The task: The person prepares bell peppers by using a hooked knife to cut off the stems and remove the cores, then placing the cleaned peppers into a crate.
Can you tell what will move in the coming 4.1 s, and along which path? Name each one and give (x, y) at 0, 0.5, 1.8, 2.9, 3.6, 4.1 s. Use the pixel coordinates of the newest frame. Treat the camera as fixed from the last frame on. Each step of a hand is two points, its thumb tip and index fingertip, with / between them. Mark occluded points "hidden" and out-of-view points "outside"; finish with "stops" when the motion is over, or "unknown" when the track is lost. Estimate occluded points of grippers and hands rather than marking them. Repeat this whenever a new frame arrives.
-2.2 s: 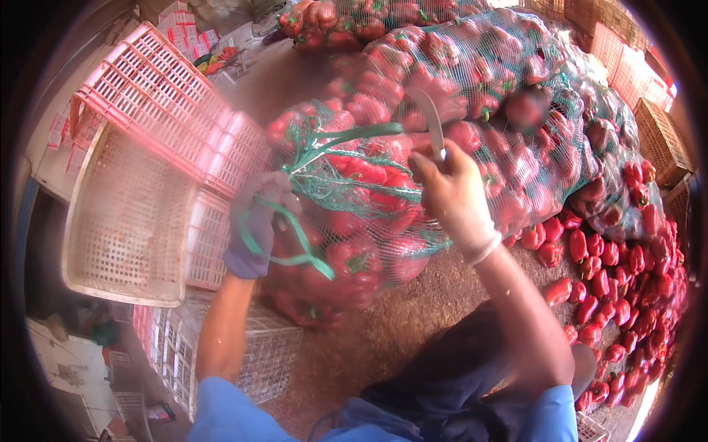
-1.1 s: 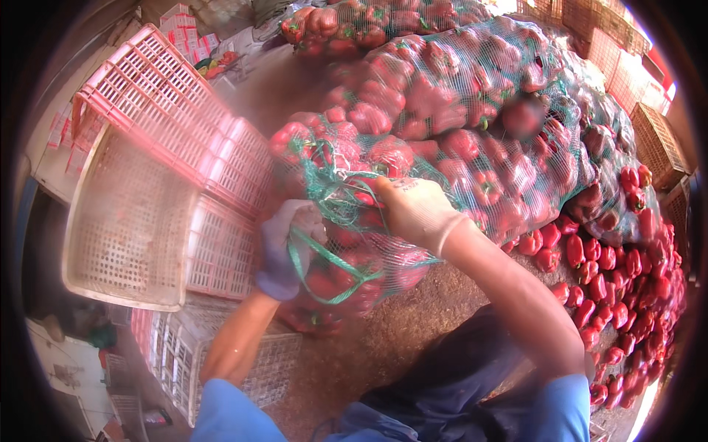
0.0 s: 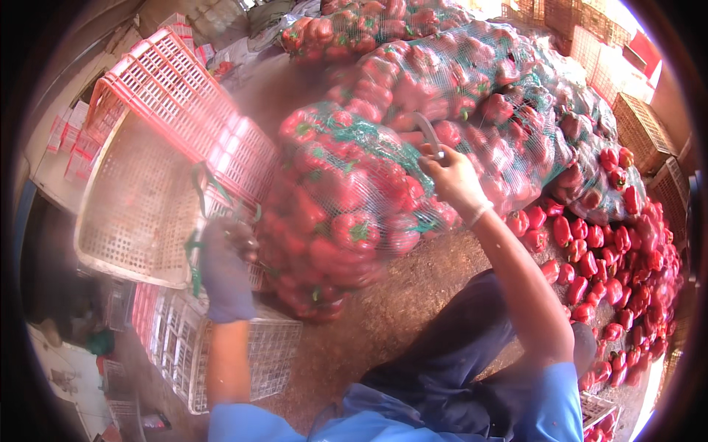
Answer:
hooked knife: (430, 136) (368, 194) (380, 196) (363, 220) (568, 276) (637, 287)
green mesh sack of peppers: (343, 208) (365, 199) (351, 209) (350, 210) (380, 231) (374, 243)
green tie ribbon: (201, 221) (288, 239) (271, 193) (250, 218) (373, 243) (440, 328)
left hand: (215, 223)/(232, 223) (287, 224)/(302, 234) (290, 178)/(305, 192) (279, 187)/(303, 174) (441, 262)/(452, 269) (457, 321)/(452, 325)
right hand: (419, 159)/(421, 152) (367, 217)/(369, 214) (362, 222)/(360, 218) (367, 247)/(366, 241) (531, 282)/(526, 281) (614, 287)/(606, 275)

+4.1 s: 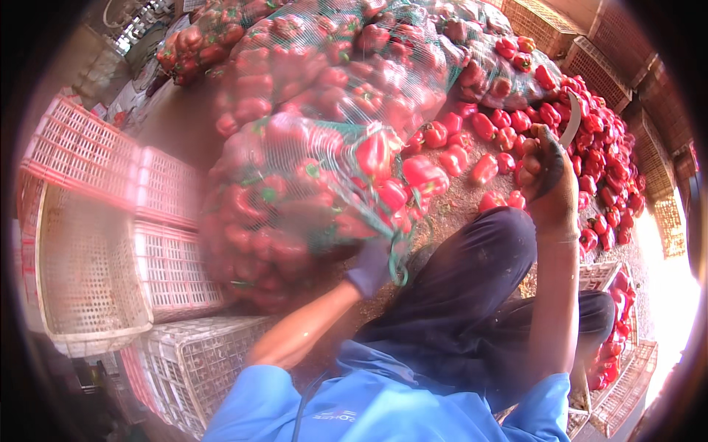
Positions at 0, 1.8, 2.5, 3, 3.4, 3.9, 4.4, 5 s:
hooked knife: (571, 124) (570, 135) (569, 152) (558, 160) (596, 187) (600, 216) (608, 241) (608, 288)
green tie ribbon: (396, 256) (330, 260) (319, 328) hidden hidden hidden hidden hidden
red bell pepper: hidden hidden hidden hidden hidden (426, 170) (482, 133) (594, 271)
left hand: (408, 242)/(407, 248) (332, 286)/(337, 287) (329, 349)/(325, 350) (319, 371)/(314, 366) (416, 200)/(412, 169) (424, 188)/(423, 160) (484, 115)/(483, 111) (602, 265)/(602, 243)
right hand: (545, 133)/(532, 127) (555, 154)/(548, 148) (558, 167)/(551, 166) (546, 174)/(541, 174) (583, 202)/(577, 201) (585, 226)/(582, 224) (596, 246)/(588, 247) (599, 287)/(589, 274)

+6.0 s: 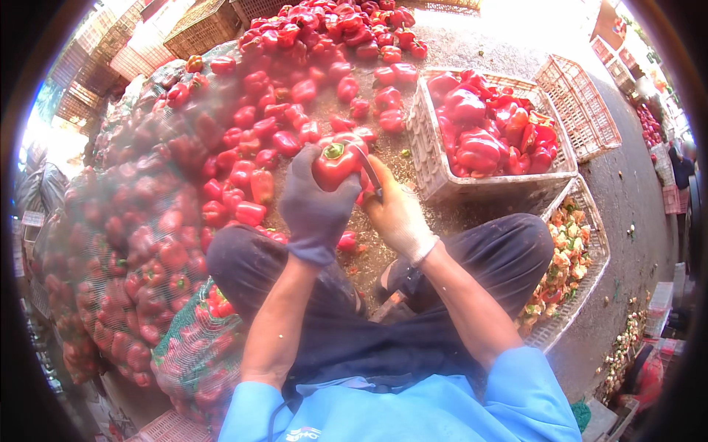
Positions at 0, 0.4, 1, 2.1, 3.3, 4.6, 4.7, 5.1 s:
hooked knife: (370, 172) (381, 207) (403, 151) (533, 100) (399, 142) (468, 127) (520, 102) (603, 187)
red bell pepper: (340, 164) (299, 146) (360, 184) (345, 178) (393, 180) (421, 193) (402, 193) (432, 144)
red pepper piece with stem: hidden hidden hidden hidden hidden (443, 157) (488, 128) (584, 190)
left hand: (354, 172)/(320, 145) (281, 141)/(272, 132) (335, 177)/(340, 154) (305, 169)/(339, 145) (393, 207)/(372, 148) (420, 208)/(419, 179) (407, 205)/(402, 178) (449, 164)/(438, 133)
right hand: (367, 194)/(372, 155) (375, 228)/(378, 215) (382, 178)/(381, 189) (521, 117)/(515, 117) (385, 177)/(380, 173) (437, 163)/(432, 170) (482, 131)/(475, 146) (587, 188)/(575, 189)

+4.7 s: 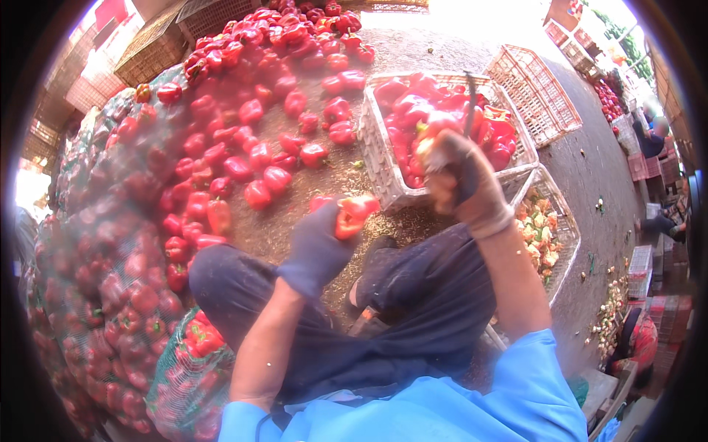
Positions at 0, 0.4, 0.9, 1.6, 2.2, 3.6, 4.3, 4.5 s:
hooked knife: (470, 108) (567, 178) (563, 224) (565, 243) (576, 254) (586, 273) (585, 275) (566, 268)
red bell pepper: (354, 215) (378, 162) hidden hidden hidden hidden hidden hidden
red pepper piece with stem: (436, 141) (546, 184) (545, 226) (551, 249) (555, 255) (562, 254) (527, 190) hidden
left hand: (360, 227)/(352, 200) (398, 181)/(385, 148) (422, 134)/(415, 107) (562, 249)/(556, 239) (563, 251)/(564, 242) (574, 240)/(567, 237) (543, 177)/(535, 179) (511, 102)/(502, 101)
right hand: (429, 146)/(423, 162) (549, 182)/(537, 183) (545, 232)/(541, 225) (552, 263)/(545, 231) (575, 257)/(546, 254) (563, 257)/(568, 243) (560, 275)/(557, 260) (551, 265)/(549, 257)

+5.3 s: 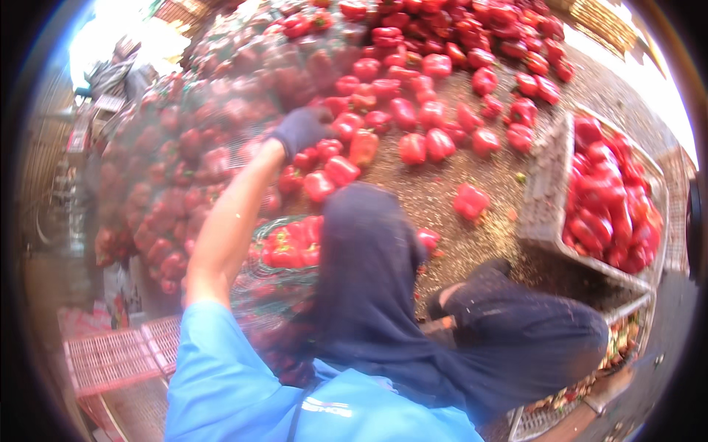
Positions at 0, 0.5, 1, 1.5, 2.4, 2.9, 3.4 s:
hooked knife: (651, 339) (675, 278) (648, 248) (651, 254) (557, 135) (559, 181) (555, 201)
large red bell pepper: hidden (363, 221) (368, 218) (370, 226) (465, 116) (512, 231) (493, 198)
left hand: (335, 133)/(330, 119) (355, 214)/(345, 191) (375, 221)/(368, 203) (378, 226)/(373, 211) (421, 143)/(401, 82) (496, 235)/(503, 156) (493, 197)/(472, 153)
right hand: (635, 353)/(635, 343) (661, 271)/(664, 251) (620, 246)/(619, 235) (613, 260)/(614, 246) (516, 151)/(505, 95) (516, 231)/(526, 182) (534, 222)/(565, 182)

